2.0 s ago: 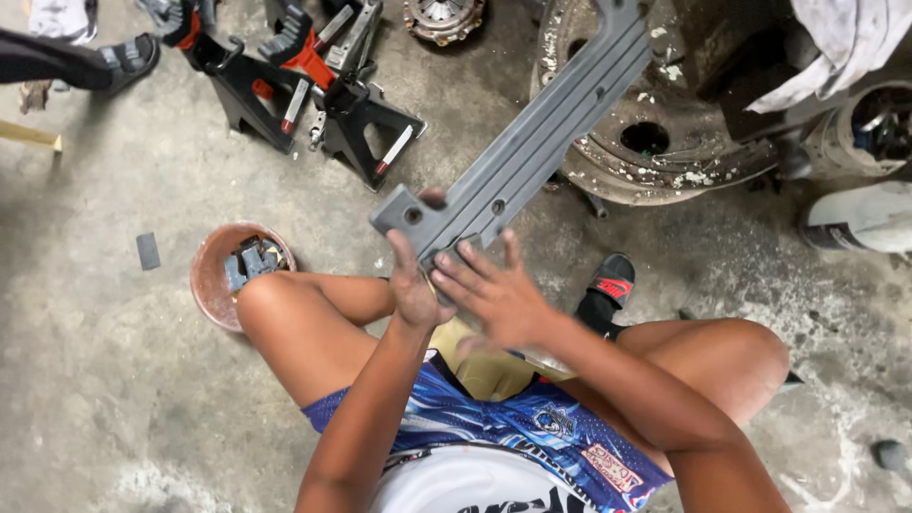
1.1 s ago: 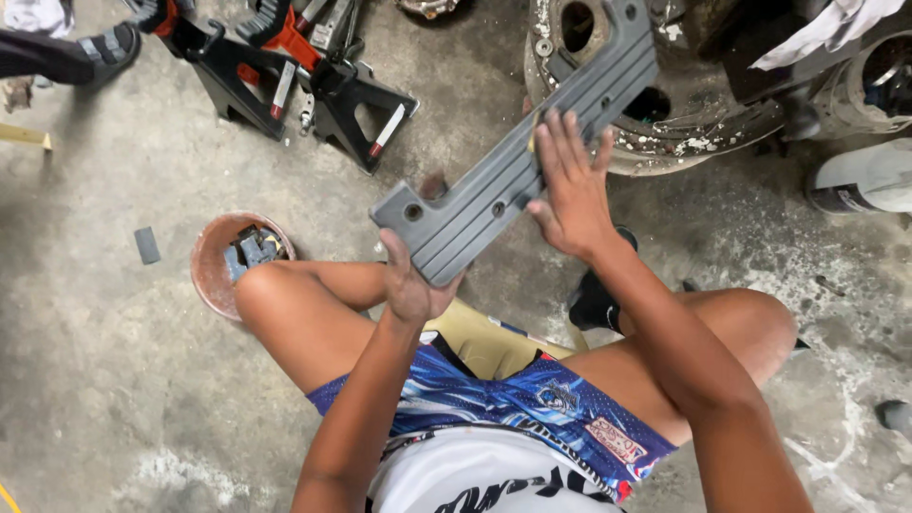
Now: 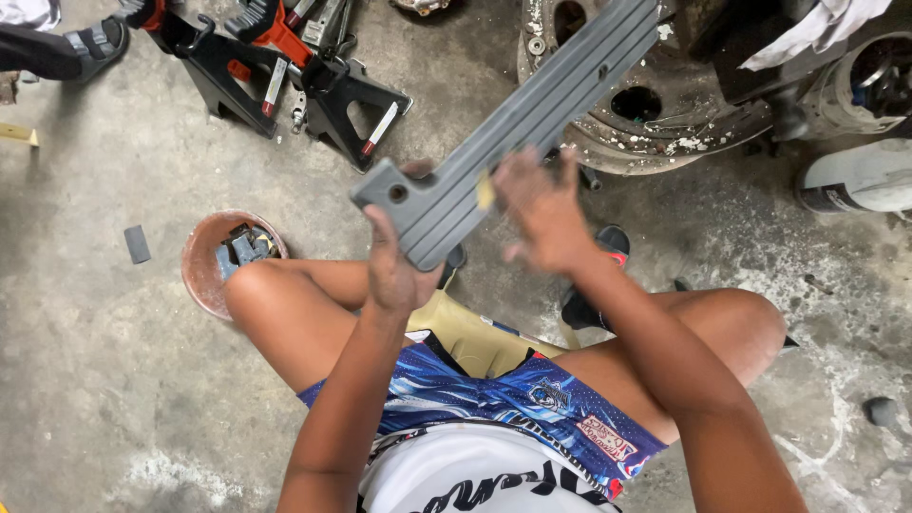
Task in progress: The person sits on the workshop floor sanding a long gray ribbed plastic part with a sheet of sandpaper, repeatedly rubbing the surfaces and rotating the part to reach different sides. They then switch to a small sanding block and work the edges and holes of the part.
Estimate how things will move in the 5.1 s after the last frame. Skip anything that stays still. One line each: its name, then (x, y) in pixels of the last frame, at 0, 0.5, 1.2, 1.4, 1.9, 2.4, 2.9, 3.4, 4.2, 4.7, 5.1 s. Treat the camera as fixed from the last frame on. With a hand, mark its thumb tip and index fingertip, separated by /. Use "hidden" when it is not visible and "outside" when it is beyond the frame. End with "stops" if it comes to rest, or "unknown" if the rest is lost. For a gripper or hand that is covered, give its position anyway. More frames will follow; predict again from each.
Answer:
long gray ribbed plastic cover: (520, 125) (516, 146) (533, 118) (553, 118) (527, 86) (549, 92) (518, 103) (515, 114) (524, 109) (524, 102) (542, 97)
yellow-backed sandpaper sheet: (499, 188) (584, 115) (464, 228) (488, 165) (490, 151) (560, 117) (492, 180) (525, 154) (475, 172) (485, 185) (537, 152)
left hand: (364, 211)/(420, 171) (339, 233)/(401, 197) (368, 203)/(416, 158) (380, 197)/(431, 148) (393, 139)/(432, 115) (415, 107)/(477, 81) (398, 112)/(452, 120) (395, 119)/(442, 119) (388, 118)/(456, 85) (391, 117)/(469, 82) (399, 113)/(478, 82)
right hand: (505, 244)/(504, 166) (552, 179)/(586, 99) (466, 292)/(457, 214) (478, 261)/(492, 172) (466, 254)/(469, 186) (550, 154)/(569, 117) (493, 225)/(526, 166) (502, 212)/(532, 160) (453, 228)/(487, 159) (451, 247)/(478, 166) (544, 182)/(546, 175)

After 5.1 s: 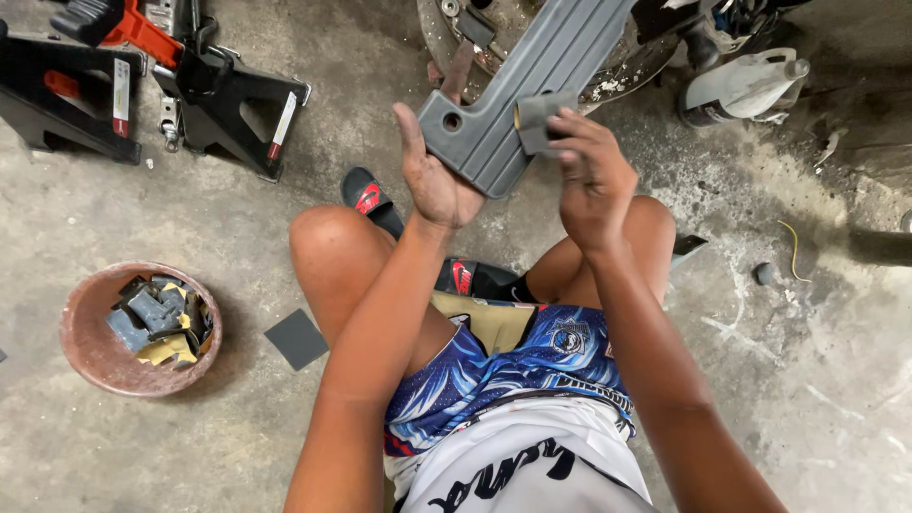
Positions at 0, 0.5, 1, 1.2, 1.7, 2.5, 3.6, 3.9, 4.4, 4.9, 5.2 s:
long gray ribbed plastic cover: (553, 64) (593, 59) (574, 68) (618, 75) (595, 66) (566, 42) (581, 31) (593, 56) (625, 65) (638, 92) (600, 125)
yellow-backed sandpaper sheet: (543, 123) (561, 122) (504, 174) (570, 99) (493, 180) (516, 148) (490, 150) outside (623, 108) (555, 173) (659, 85)
left hand: (391, 108)/(468, 57) (410, 114)/(489, 67) (402, 115)/(482, 71) (425, 117)/(502, 79) (410, 114)/(487, 72) (402, 125)/(492, 79) (383, 132)/(473, 109) (394, 129)/(492, 107) (377, 115)/(444, 165) (403, 131)/(462, 182) (416, 147)/(469, 181)
right hand: (555, 152)/(557, 145) (561, 133)/(584, 102) (489, 236)/(486, 157) (523, 168)/(540, 94) (485, 244)/(485, 150) (483, 211)/(503, 126) (484, 232)/(479, 148) (672, 43)/outside (622, 100)/(619, 75) (574, 185)/(536, 170) (651, 147)/(648, 76)

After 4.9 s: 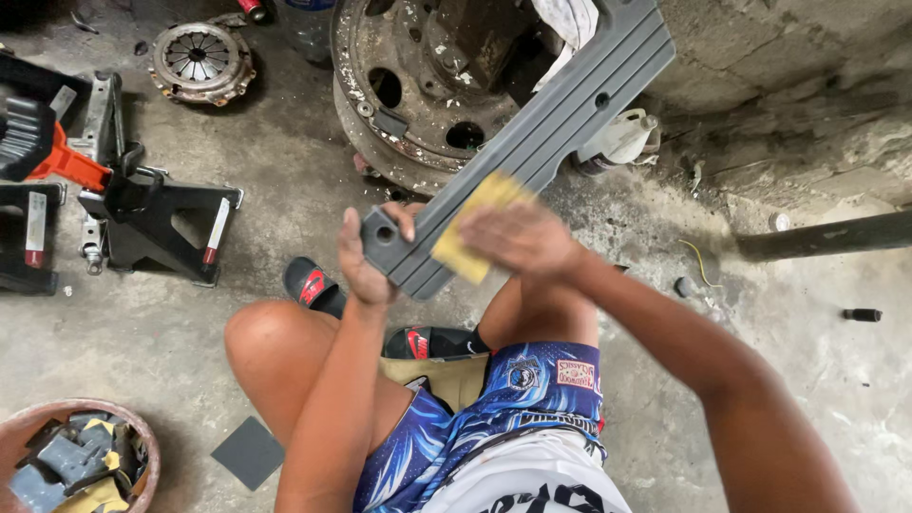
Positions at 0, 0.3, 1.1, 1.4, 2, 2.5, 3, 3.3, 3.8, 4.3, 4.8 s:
long gray ribbed plastic cover: (527, 150) (505, 178) (485, 192) (465, 212) (281, 199) (290, 200) (308, 194) (299, 201) (318, 220) (309, 223) (289, 199)
yellow-backed sandpaper sheet: (482, 225) (546, 145) (521, 139) (590, 122) (456, 199) (467, 195) (427, 208) (453, 194) (421, 219) (418, 212) (446, 237)
left hand: (342, 208)/(402, 243) (355, 219)/(408, 241) (371, 264)/(411, 266) (312, 223)/(373, 247) (249, 219)/(326, 160) (261, 224)/(333, 161) (278, 219)/(357, 159) (273, 215)/(335, 168) (280, 206)/(322, 191) (277, 211)/(321, 186) (257, 222)/(328, 168)
right hand: (500, 233)/(465, 225) (554, 193)/(535, 139) (491, 225)/(496, 154) (580, 159)/(571, 115) (458, 226)/(453, 188) (436, 273)/(443, 200) (421, 285)/(428, 208) (430, 262)/(441, 195) (425, 263)/(411, 220) (422, 266)/(406, 222) (432, 295)/(432, 218)

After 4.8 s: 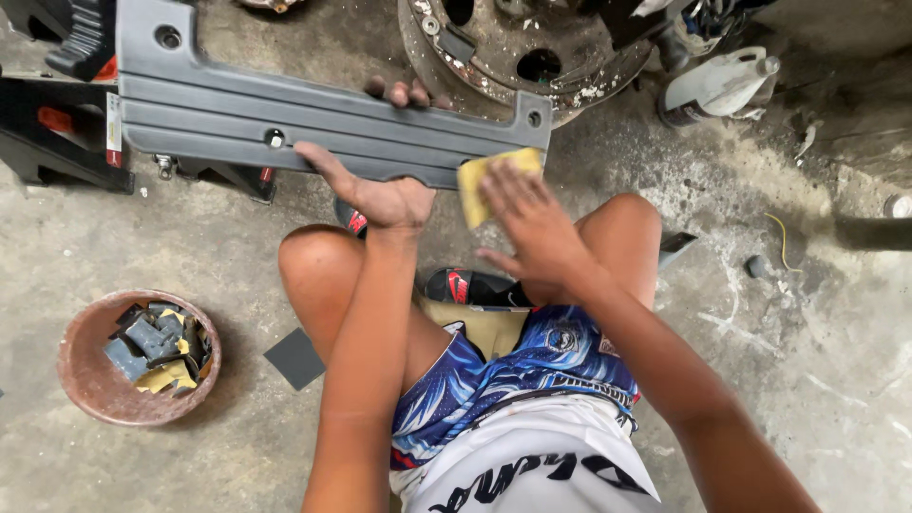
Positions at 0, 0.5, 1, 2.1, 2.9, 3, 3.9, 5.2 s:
long gray ribbed plastic cover: (335, 128) (332, 130) (369, 119) (296, 132) (403, 124) (419, 132) (517, 107) (578, 178)
yellow-backed sandpaper sheet: (499, 185) (549, 136) (493, 159) (466, 212) (479, 219) (467, 240) (423, 163) (388, 195)
left hand: (301, 151)/(378, 96) (292, 160)/(393, 82) (338, 158)/(449, 102) (262, 171)/(348, 123) (327, 97)/(420, 91) (352, 94)/(441, 98) (366, 183)/(431, 134) (365, 179)/(391, 149)
right hand: (476, 246)/(487, 162) (485, 218)/(527, 130) (445, 240)/(490, 154) (447, 266)/(452, 222) (489, 299)/(466, 224) (490, 323)/(461, 246) (420, 281)/(419, 192) (811, 207)/(730, 155)

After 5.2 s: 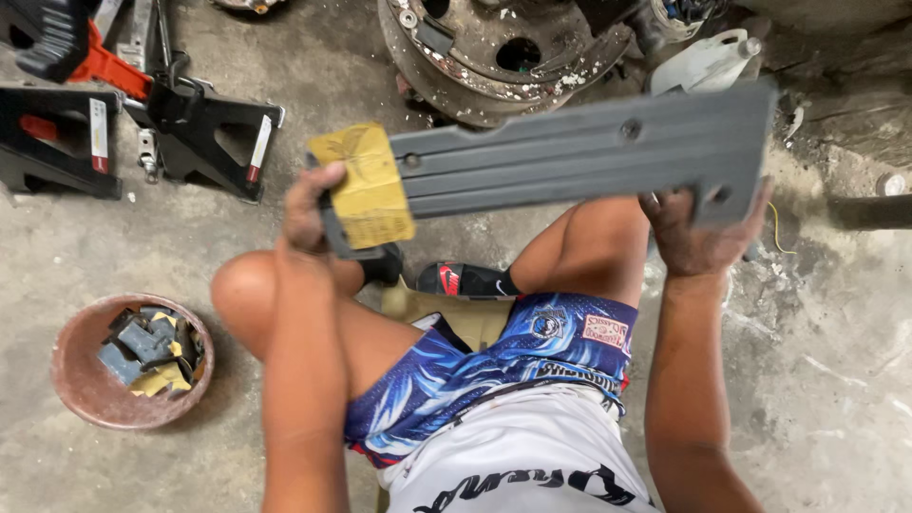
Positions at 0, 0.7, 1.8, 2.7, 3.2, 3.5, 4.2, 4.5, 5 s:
long gray ribbed plastic cover: (549, 160) (452, 210) (471, 217) (442, 210) (481, 161) (481, 179) (507, 189) (468, 187) (442, 185)
yellow-backed sandpaper sheet: (362, 185) (468, 186) (330, 96) (458, 160) (523, 193) (477, 152) (378, 92) (534, 195) (569, 214)
left hand: (338, 170)/(363, 139) (484, 202)/(458, 133) (357, 108)/(313, 50) (351, 109)/(373, 89) (545, 230)/(509, 146) (488, 188)/(479, 127) (432, 125)/(397, 44) (560, 256)/(578, 184) (602, 295)/(615, 215)
right hand: (779, 178)/(701, 132) (586, 229)/(526, 196) (632, 272)/(548, 254) (500, 358)/(491, 296) (617, 222)/(555, 192) (634, 227)/(579, 209) (675, 229)/(610, 219) (641, 230)/(581, 218) (628, 230)/(584, 214)

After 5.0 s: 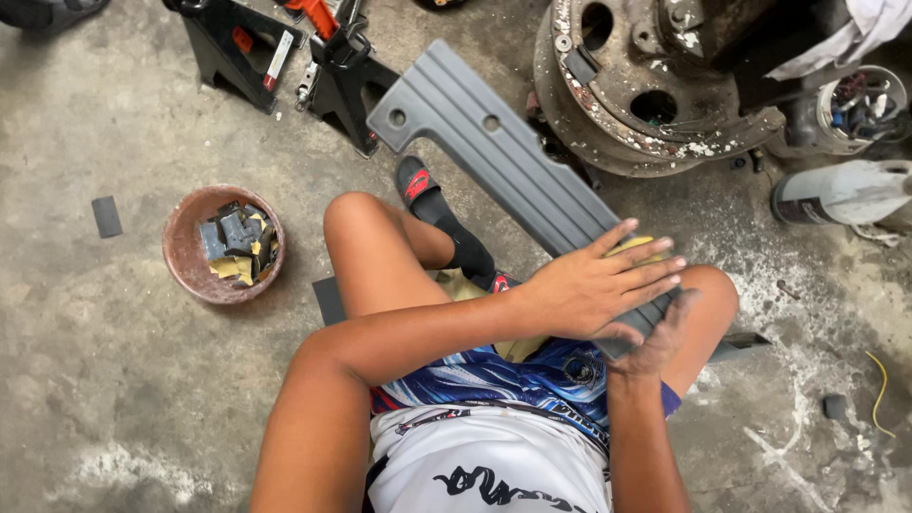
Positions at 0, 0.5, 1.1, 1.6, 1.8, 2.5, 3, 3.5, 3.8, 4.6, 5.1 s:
long gray ribbed plastic cover: (530, 192) (584, 220) (582, 211) (506, 190) (571, 217) (565, 232) (519, 177) (497, 203) (475, 237) (443, 258) (453, 282)
yellow-backed sandpaper sheet: (638, 256) (484, 106) (453, 95) (630, 285) (545, 139) (485, 100) (673, 285) (627, 282) (623, 271) (607, 232) (640, 227)
left hand: (639, 347)/(684, 274) (504, 154)/(502, 79) (492, 138)/(469, 57) (635, 356)/(671, 272) (556, 189)/(562, 115) (530, 129)/(514, 63) (656, 354)/(679, 263) (498, 264)/(508, 261) (504, 252)/(531, 228) (491, 271)/(512, 236) (511, 278)/(539, 245)
right hand: (695, 303)/(655, 270) (742, 325)/(677, 304) (737, 314)/(676, 287) (676, 306)/(641, 266) (730, 322)/(676, 301) (729, 336)/(671, 311) (694, 303)/(667, 250) (695, 281)/(637, 254) (710, 255)/(688, 227) (544, 282)/(595, 219) (561, 289)/(620, 222)

